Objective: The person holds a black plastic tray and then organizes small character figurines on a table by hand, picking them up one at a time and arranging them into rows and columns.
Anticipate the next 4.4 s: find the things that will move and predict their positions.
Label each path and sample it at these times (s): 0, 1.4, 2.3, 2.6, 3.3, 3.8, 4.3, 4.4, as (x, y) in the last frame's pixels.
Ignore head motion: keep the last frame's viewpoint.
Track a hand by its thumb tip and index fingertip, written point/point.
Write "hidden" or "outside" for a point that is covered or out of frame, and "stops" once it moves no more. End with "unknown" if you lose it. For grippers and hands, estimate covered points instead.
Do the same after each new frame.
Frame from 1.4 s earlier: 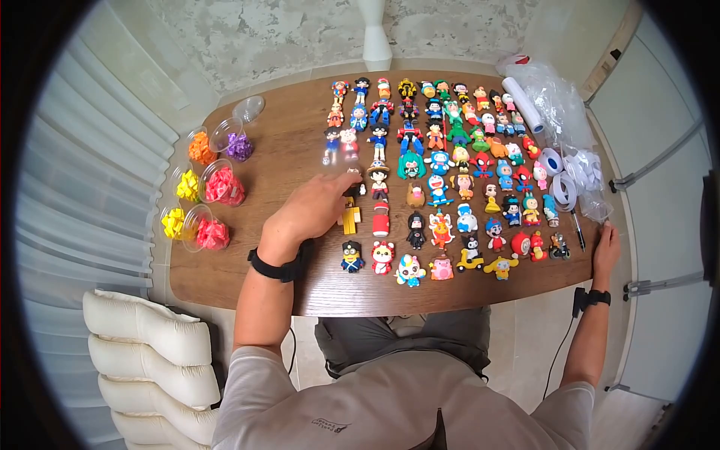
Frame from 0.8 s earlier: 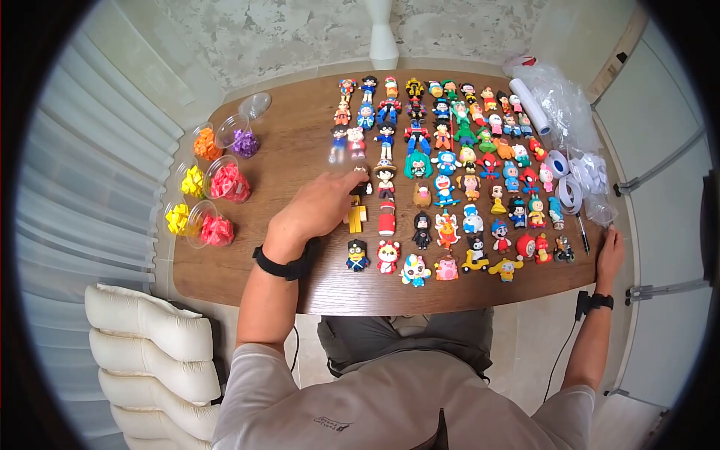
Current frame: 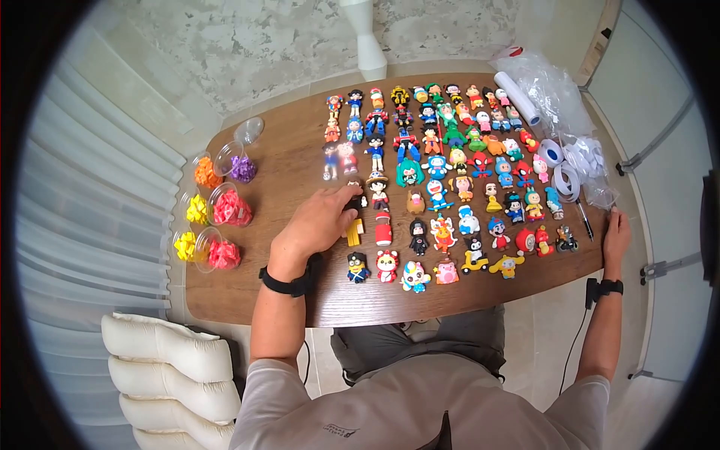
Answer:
left hand: (352, 213)/(356, 191) (353, 212)/(356, 191) (352, 212)/(357, 190) (343, 204)/(343, 193) (331, 174)/(330, 166) (363, 128)/(365, 120) (370, 125)/(363, 122) (370, 124)/(362, 122)

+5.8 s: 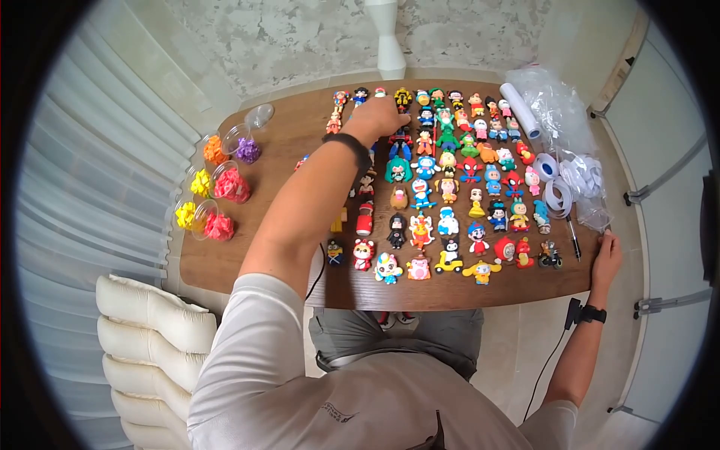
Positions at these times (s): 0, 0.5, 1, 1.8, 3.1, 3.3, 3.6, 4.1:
black and red robot figurine: (403, 118) (343, 143) (284, 174) stops
yellow and black robot figurine: (403, 98) (403, 98) (403, 98) (406, 97) hidden hidden (294, 140) (294, 140)
left hand: (403, 118)/(388, 112) (386, 104)/(373, 102) (283, 174)/(274, 171) (403, 100)/(391, 96) (298, 134)/(292, 133) (315, 128)/(311, 128) (352, 134)/(347, 130) (400, 146)/(392, 133)

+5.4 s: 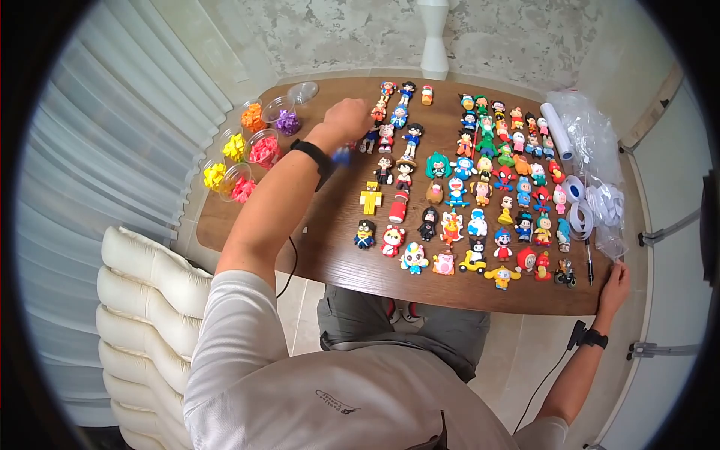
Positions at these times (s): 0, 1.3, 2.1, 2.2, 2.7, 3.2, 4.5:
left hand: (367, 119)/(361, 116) (446, 135)/(450, 125) (473, 146)/(477, 137) (470, 145)/(476, 134) (370, 94)/(369, 91) (380, 111)/(373, 113) (383, 136)/(372, 129)

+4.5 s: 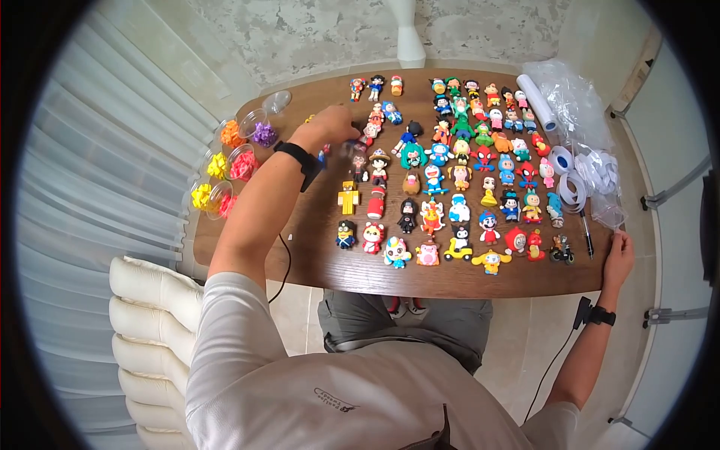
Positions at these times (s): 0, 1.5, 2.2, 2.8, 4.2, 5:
broad red and blue robot figurine: (329, 123) (329, 123) (348, 120) stops
pink and white figurine: (370, 134) (398, 135) stops
left hand: (355, 134)/(345, 128) (330, 170)/(326, 153) (338, 125)/(329, 127) (338, 164)/(325, 154) (296, 155)/(290, 148) (366, 177)/(359, 168)

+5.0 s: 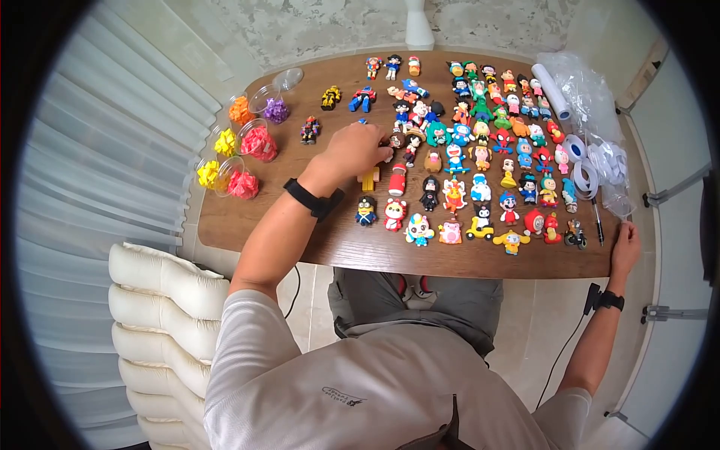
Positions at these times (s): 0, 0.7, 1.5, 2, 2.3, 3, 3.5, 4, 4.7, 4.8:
brown-haired figurine in dark suit: (393, 145) (339, 113) hidden hidden (335, 118) stops
left hand: (388, 153)/(379, 144) (336, 116)/(323, 116) (351, 107)/(345, 94) (359, 104)/(354, 94) (355, 148)/(353, 127) (309, 138)/(307, 122) (334, 143)/(331, 120) (343, 136)/(342, 120) (361, 173)/(368, 147) (360, 175)/(368, 149)

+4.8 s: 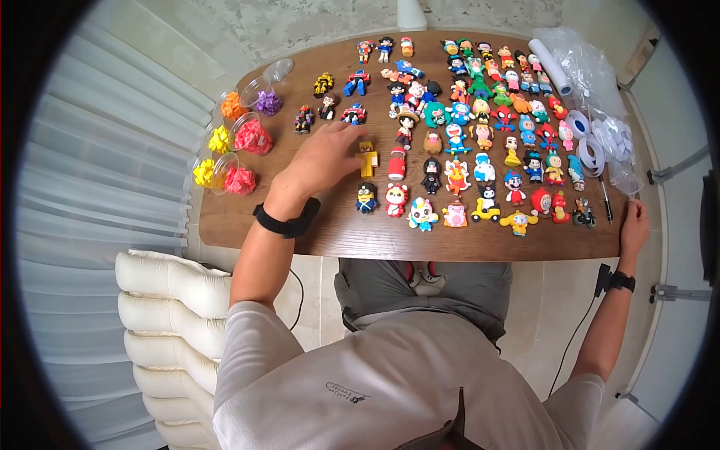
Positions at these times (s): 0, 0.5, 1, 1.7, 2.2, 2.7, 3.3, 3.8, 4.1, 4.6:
yellow blocky figurine: (368, 159) (368, 162) (306, 153) (320, 140) stops
left hand: (357, 161)/(364, 133) (370, 175)/(371, 140) (312, 167)/(308, 131) (316, 153)/(325, 122) (360, 201)/(366, 167) (365, 214)/(368, 181) (354, 164)/(356, 138) (347, 77)/(339, 74) (366, 78)/(351, 70) (359, 67)/(349, 63)

